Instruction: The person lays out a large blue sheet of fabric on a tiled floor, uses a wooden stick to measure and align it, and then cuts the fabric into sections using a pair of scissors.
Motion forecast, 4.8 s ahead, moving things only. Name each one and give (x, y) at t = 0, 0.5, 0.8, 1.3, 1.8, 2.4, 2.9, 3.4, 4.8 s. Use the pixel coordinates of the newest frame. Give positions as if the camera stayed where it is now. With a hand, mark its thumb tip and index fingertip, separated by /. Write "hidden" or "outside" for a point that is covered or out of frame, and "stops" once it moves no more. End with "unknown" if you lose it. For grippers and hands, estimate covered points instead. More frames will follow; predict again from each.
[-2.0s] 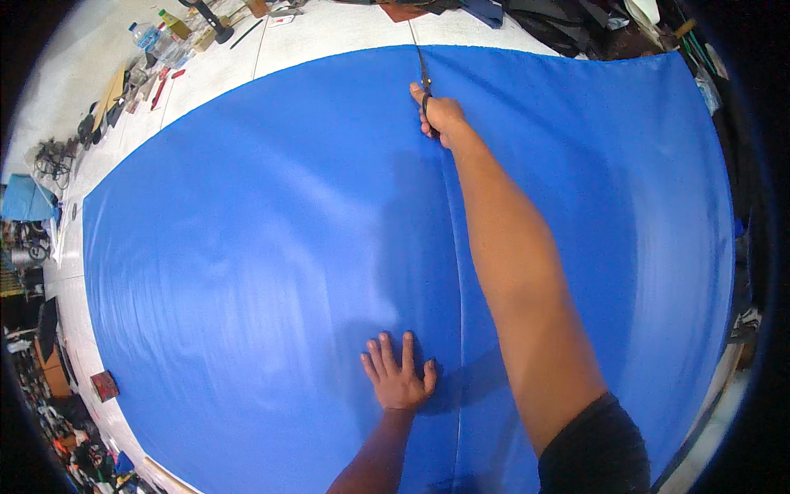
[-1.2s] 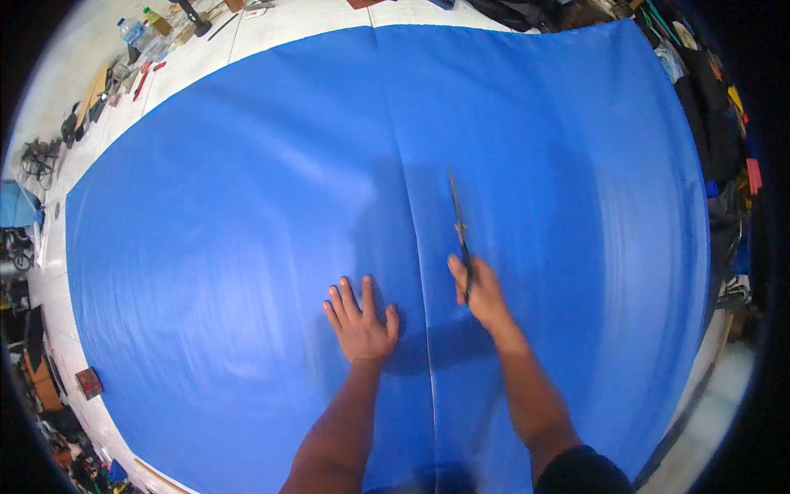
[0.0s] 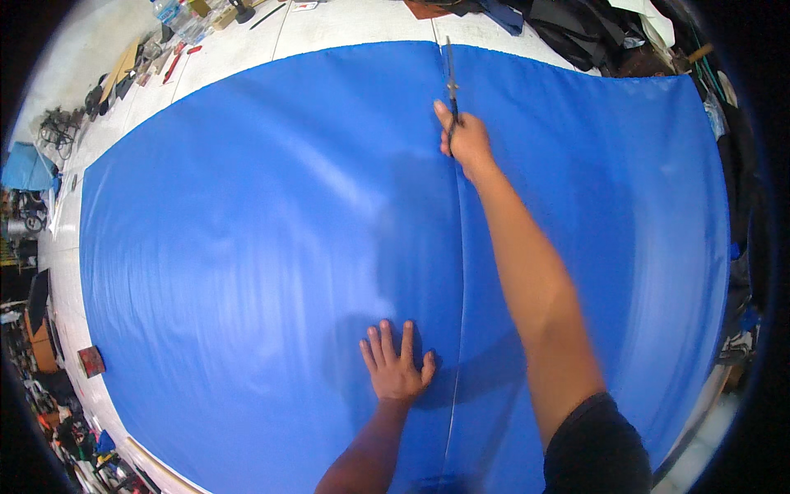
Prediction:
black-handled scissors: (453, 93) (524, 444) (512, 431) (526, 493) outside outside outside outside hidden
long blue fabric sheet: (599, 241) (599, 241) (599, 241) (599, 241) (599, 241) (584, 464) (574, 446) hidden hidden
left hand: (430, 352)/(407, 324) (428, 343)/(402, 314) (411, 329)/(380, 297) outside outside outside outside outside outside
right hand: (436, 112)/(445, 135) (502, 445)/(529, 437) (492, 437)/(517, 431) (497, 474)/(510, 467) outside outside outside unknown

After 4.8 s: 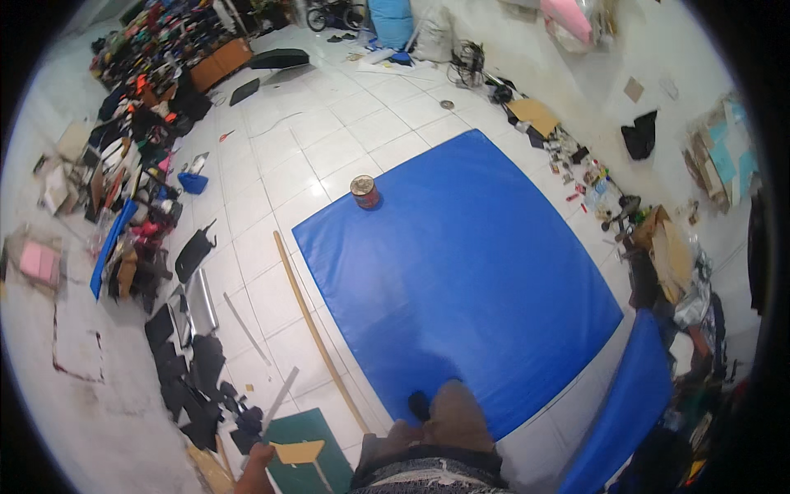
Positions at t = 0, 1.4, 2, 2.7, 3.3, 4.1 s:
long blue fabric sheet: (623, 408) (494, 242) (452, 193) (428, 189) (421, 226) (435, 207)
left hand: (278, 444)/(273, 449) (260, 98)/(263, 99) (317, 82)/(317, 82) (363, 93)/(364, 93) (416, 166)/(428, 171) (427, 168)/(433, 171)
right hand: (542, 474)/(543, 476) (392, 258)/(395, 266) (336, 180)/(337, 184) (312, 159)/(315, 162) (326, 217)/(331, 219) (347, 196)/(348, 205)

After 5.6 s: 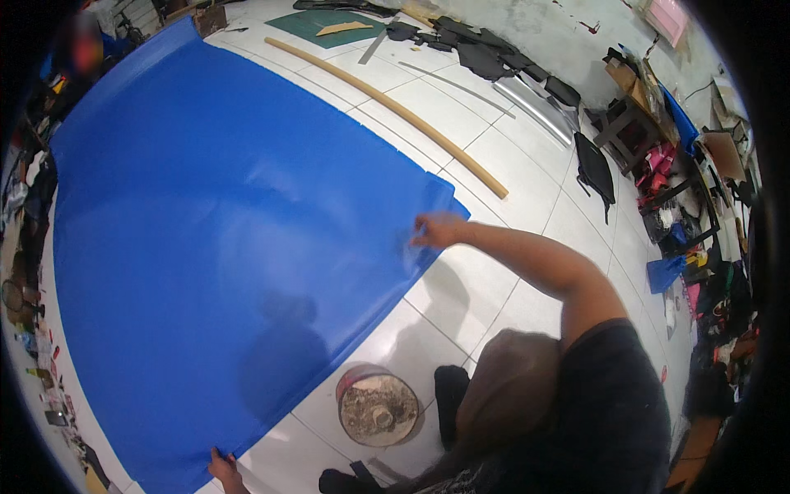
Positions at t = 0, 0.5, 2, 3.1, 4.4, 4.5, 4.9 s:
long blue fabric sheet: (210, 222) (240, 202) (252, 206) (252, 210) (178, 329) (183, 317) (189, 317)
left hand: (212, 445)/(218, 448) (217, 457)/(204, 452) (225, 463)/(208, 460) (210, 460)/(214, 463) (213, 459)/(221, 466) stops
right hand: (416, 247)/(423, 233) (445, 209)/(457, 209) (457, 218)/(463, 217) (455, 216)/(464, 218) (400, 316)/(381, 301) (388, 329)/(373, 308) (399, 409)/(391, 395)

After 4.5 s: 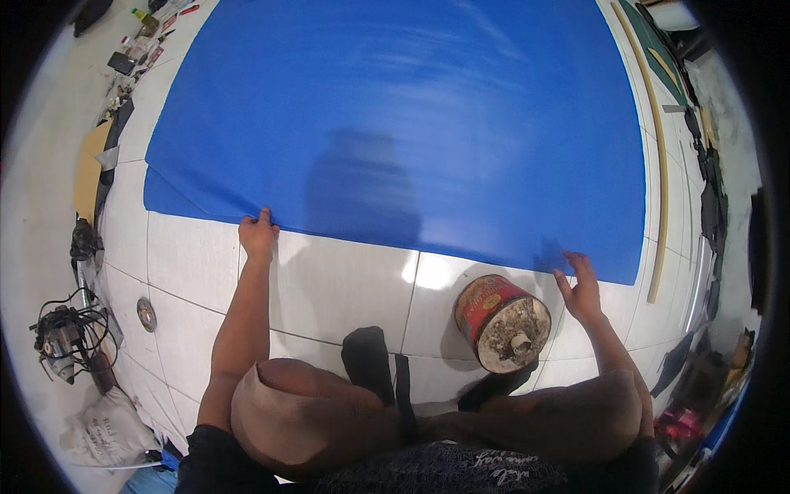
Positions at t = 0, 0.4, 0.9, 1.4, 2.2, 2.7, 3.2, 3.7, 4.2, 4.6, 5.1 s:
long blue fabric sheet: (401, 80) (406, 85) (387, 63) (348, 40) outside stops
red tin can: (502, 324) (501, 322) (515, 237) (503, 232) stops
left hand: (265, 206)/(264, 220) (267, 205)/(266, 219) (273, 204)/(269, 214) (194, 194)/(175, 209) (208, 176)/(184, 177) (268, 292)/(255, 279) (98, 312)/(115, 304) (711, 372)/(666, 353) (668, 206)/(643, 201) unknown
right hand: (554, 285)/(563, 260) (513, 348)/(527, 333) (530, 251)/(549, 240) (548, 250)/(555, 211) (621, 320)/(630, 303) (575, 328)/(575, 317) (614, 493)/(613, 478) (652, 464)/(644, 461) (735, 314)/(726, 321) (735, 281)/(728, 294) unknown

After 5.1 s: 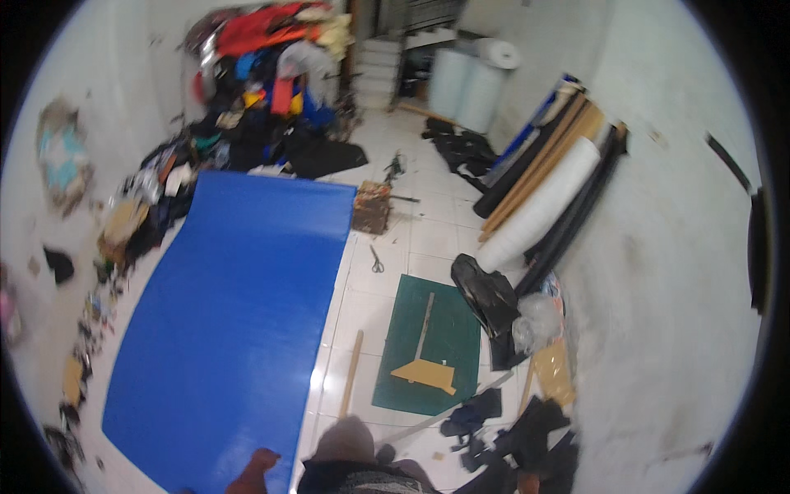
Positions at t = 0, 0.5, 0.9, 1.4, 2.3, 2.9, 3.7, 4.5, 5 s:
long blue fabric sheet: (235, 321) (235, 321) (235, 321) (235, 321) (281, 255) (285, 276) (276, 293) (257, 322) (257, 322)
long tan stick: (351, 377) (351, 377) (351, 377) (351, 377) (351, 377) (351, 377) (351, 377) (356, 468) (304, 434)
left hand: (281, 460)/(279, 456) (341, 349)/(335, 356) (356, 277)/(352, 284) (400, 288)/(393, 290) (336, 308)/(327, 306) (313, 322)/(306, 323) (322, 345)/(308, 350) (341, 397)/(350, 412) (310, 365)/(314, 373)
right hand: (516, 455)/(518, 458) (428, 300)/(433, 300) (397, 252)/(395, 250) (417, 224)/(421, 228) (337, 232)/(341, 236) (327, 234)/(330, 238) (344, 243)/(349, 243) (327, 301)/(318, 296) (331, 331)/(318, 331)

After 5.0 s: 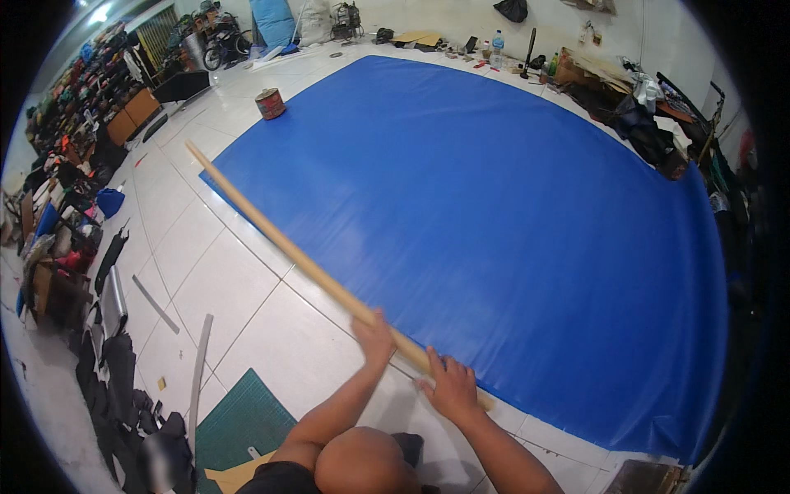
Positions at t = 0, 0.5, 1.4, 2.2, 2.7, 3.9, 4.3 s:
long tan stick: (323, 279) (415, 253) (567, 200) (575, 229) (389, 218) (427, 141) (465, 160)
left hand: (377, 310)/(364, 313) (400, 284)/(373, 266) (394, 290)/(370, 270) unknown
right hand: (426, 380)/(440, 352) (526, 371)/(535, 348) (588, 316)/(599, 309) (569, 363)/(588, 349) (462, 314)/(460, 287) (445, 202)/(455, 184) (486, 246)/(494, 226)

